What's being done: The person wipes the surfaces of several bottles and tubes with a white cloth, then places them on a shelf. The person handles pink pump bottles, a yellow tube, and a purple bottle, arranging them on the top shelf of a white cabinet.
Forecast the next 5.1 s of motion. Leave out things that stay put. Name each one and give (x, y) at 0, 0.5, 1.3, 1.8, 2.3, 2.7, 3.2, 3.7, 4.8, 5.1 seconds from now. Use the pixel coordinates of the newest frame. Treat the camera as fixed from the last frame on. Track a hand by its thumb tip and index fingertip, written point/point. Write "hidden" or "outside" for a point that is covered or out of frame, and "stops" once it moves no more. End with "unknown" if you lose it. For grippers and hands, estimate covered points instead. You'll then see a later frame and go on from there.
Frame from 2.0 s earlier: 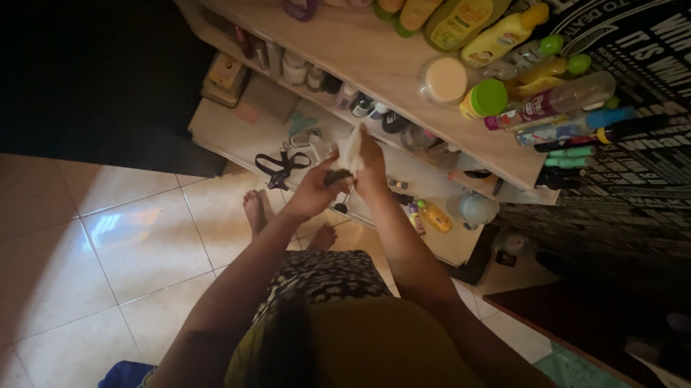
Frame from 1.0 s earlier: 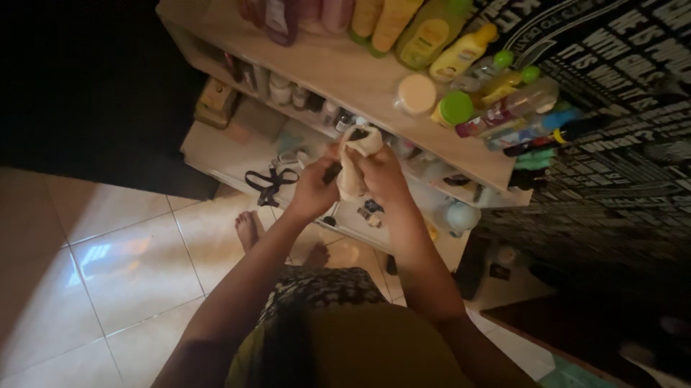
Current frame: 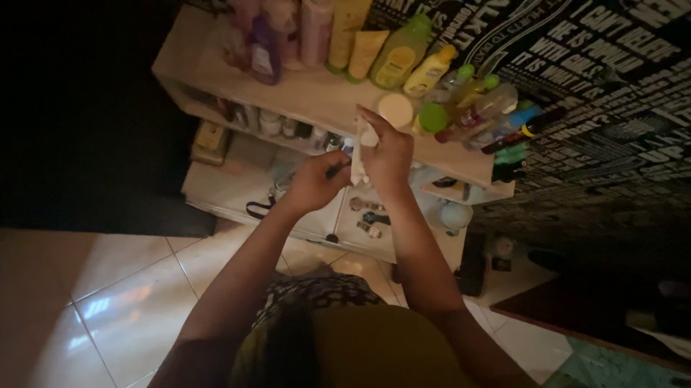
white cloth: (363, 151) (391, 129) (358, 125) (391, 126) (374, 163) (344, 126) (380, 134) (353, 155) (314, 191) (314, 191)
black-strap wristwatch: (339, 168) (340, 134) (326, 124) (310, 129) (311, 138) (302, 106) (318, 120) (326, 123) (306, 163) (231, 151)
left hand: (350, 172)/(348, 170) (335, 145)/(343, 151) (314, 117)/(339, 102) (300, 109)/(317, 114) (301, 111)/(308, 129) (303, 118)/(340, 103) (305, 108)/(314, 106) (317, 120)/(329, 103) (304, 164)/(307, 163) (220, 143)/(226, 141)
right hand: (360, 127)/(362, 107) (433, 105)/(403, 107) (336, 157)/(346, 155) (386, 147)/(389, 146) (386, 181)/(386, 156) (330, 176)/(315, 146) (394, 169)/(393, 154) (355, 185)/(345, 160) (302, 155)/(303, 149) (221, 135)/(222, 133)

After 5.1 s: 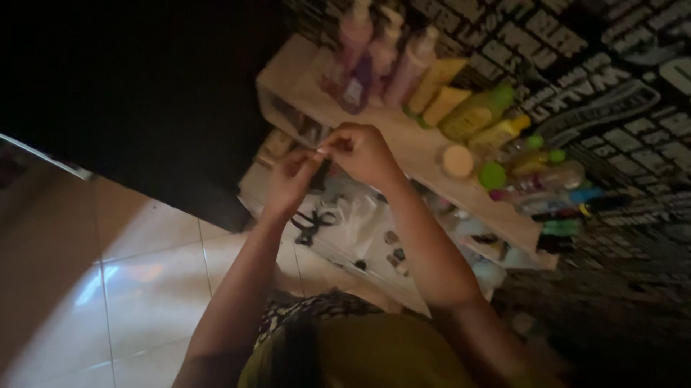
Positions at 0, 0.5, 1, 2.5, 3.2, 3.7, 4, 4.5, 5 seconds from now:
black-strap wristwatch: (321, 164) (262, 67) (275, 35) (283, 76) stops
rose-gold wristwatch: (391, 238) (391, 238) (391, 238) (391, 238) (398, 232) (406, 217) (394, 197) (386, 171) (380, 219)
left hand: (318, 156)/(321, 154) (257, 68)/(261, 72) (274, 58)/(269, 44) (379, 216)/(379, 194) (377, 232)/(379, 222) (393, 241)/(391, 224) (391, 223)/(394, 208) (360, 195)/(357, 185) (382, 216)/(386, 226)
right hand: (324, 150)/(324, 148) (253, 55)/(260, 52) (272, 6)/outside (391, 254)/(395, 251) (399, 239)/(398, 232) (407, 227)/(406, 222) (394, 207)/(389, 210) (375, 180)/(373, 167) (399, 233)/(401, 227)

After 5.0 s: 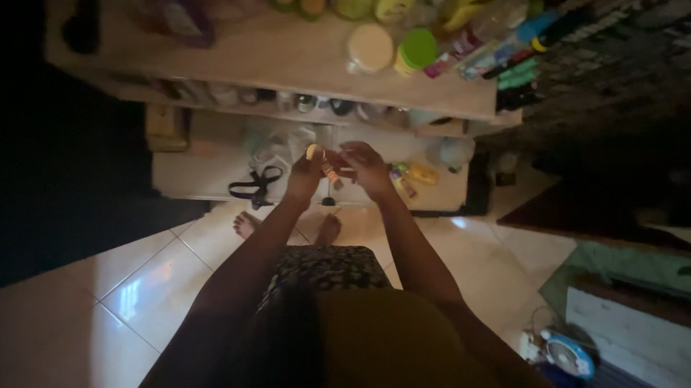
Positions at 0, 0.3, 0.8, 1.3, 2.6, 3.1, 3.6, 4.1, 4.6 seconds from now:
rose-gold wristwatch: (315, 154) (333, 165) (327, 169) (179, 119) (102, 35) outside outside outside outside
small silver wristwatch: hidden (379, 184) (368, 187) (197, 119) hidden hidden hidden hidden hidden
left hand: (317, 148)/(329, 155) (342, 161)/(350, 168) (353, 178)/(344, 167) (208, 133)/(192, 122) (94, 53)/(82, 32) outside (65, 14)/outside outside (80, 49)/(95, 44)
right hand: (346, 156)/(346, 147) (375, 186)/(387, 178) (365, 190)/(371, 182) (207, 116)/(205, 101) outside outside outside outside (96, 86)/(99, 75)

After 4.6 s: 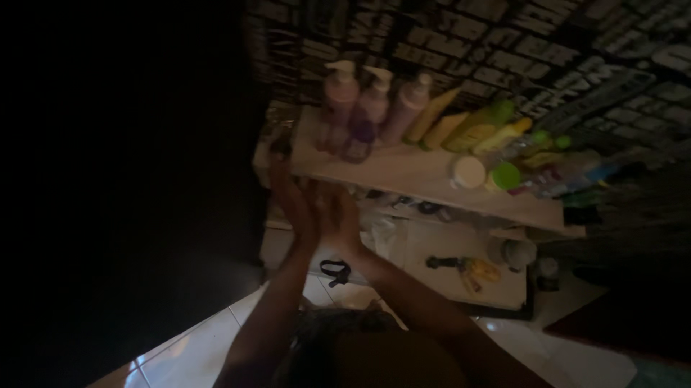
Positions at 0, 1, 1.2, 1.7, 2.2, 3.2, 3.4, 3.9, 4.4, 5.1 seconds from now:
dark blue digital watch: (438, 262) (442, 276) (436, 274) (375, 221) (288, 166) (294, 161) (307, 150) (356, 149) (375, 168) (372, 181)
left hand: (299, 169)/(303, 166) (431, 283)/(435, 271) (432, 269)/(424, 255) (370, 233)/(365, 218) (291, 193)/(274, 171) (282, 181)/(290, 173) (287, 188)/(300, 177) (329, 195)/(336, 186) (369, 203)/(379, 198) (370, 219)/(380, 209)
right hand: (324, 196)/(323, 189) (452, 279)/(453, 272) (443, 266)/(440, 263) (392, 213)/(383, 203) (291, 179)/(293, 163) (300, 162)/(309, 158) (304, 160)/(320, 161) (348, 169)/(358, 169) (378, 194)/(393, 192) (383, 189)/(391, 197)

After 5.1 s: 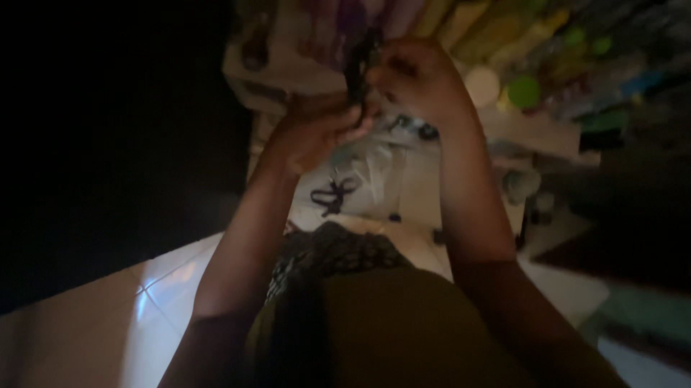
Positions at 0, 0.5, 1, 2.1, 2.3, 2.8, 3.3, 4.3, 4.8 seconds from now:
dark blue digital watch: (362, 67) (420, 117) (376, 71) (266, 23) (267, 22) (262, 9) stops
left hand: (355, 109)/(369, 101) (420, 133)/(415, 110) (367, 101)/(363, 80) (259, 54)/(249, 23) (257, 52)/(247, 17) (348, 120)/(338, 109) (414, 197)/(412, 177) (330, 140)/(329, 136) (257, 78)/(254, 68)
right hand: (372, 71)/(382, 84) (437, 101)/(440, 85) (374, 64)/(378, 42) outside outside (363, 126)/(361, 128) (443, 194)/(448, 187) (337, 131)/(332, 132) (267, 91)/(264, 80)

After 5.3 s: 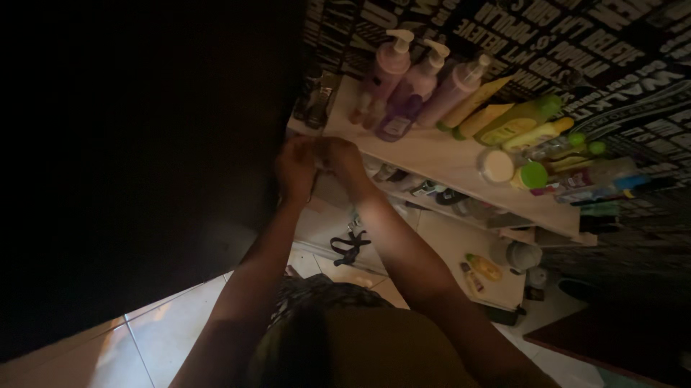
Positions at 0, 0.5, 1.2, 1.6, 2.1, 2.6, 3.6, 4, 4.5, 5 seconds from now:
left hand: (309, 147)/(308, 142) (311, 142)/(311, 138) (311, 145)/(308, 141) (317, 130)/(315, 127) (307, 131)/(307, 124) (311, 137)/(311, 127) (331, 298)/(334, 260) (245, 317)/(251, 283) (201, 331)/(212, 305) (200, 346)/(207, 322)
right hand: (324, 161)/(321, 151) (324, 156)/(319, 138) (341, 148)/(334, 147) (340, 150)/(334, 152) (341, 151)/(336, 149) (346, 153)/(336, 148) (351, 288)/(343, 254) (250, 339)/(250, 299) (204, 356)/(200, 316) (198, 365)/(203, 331)

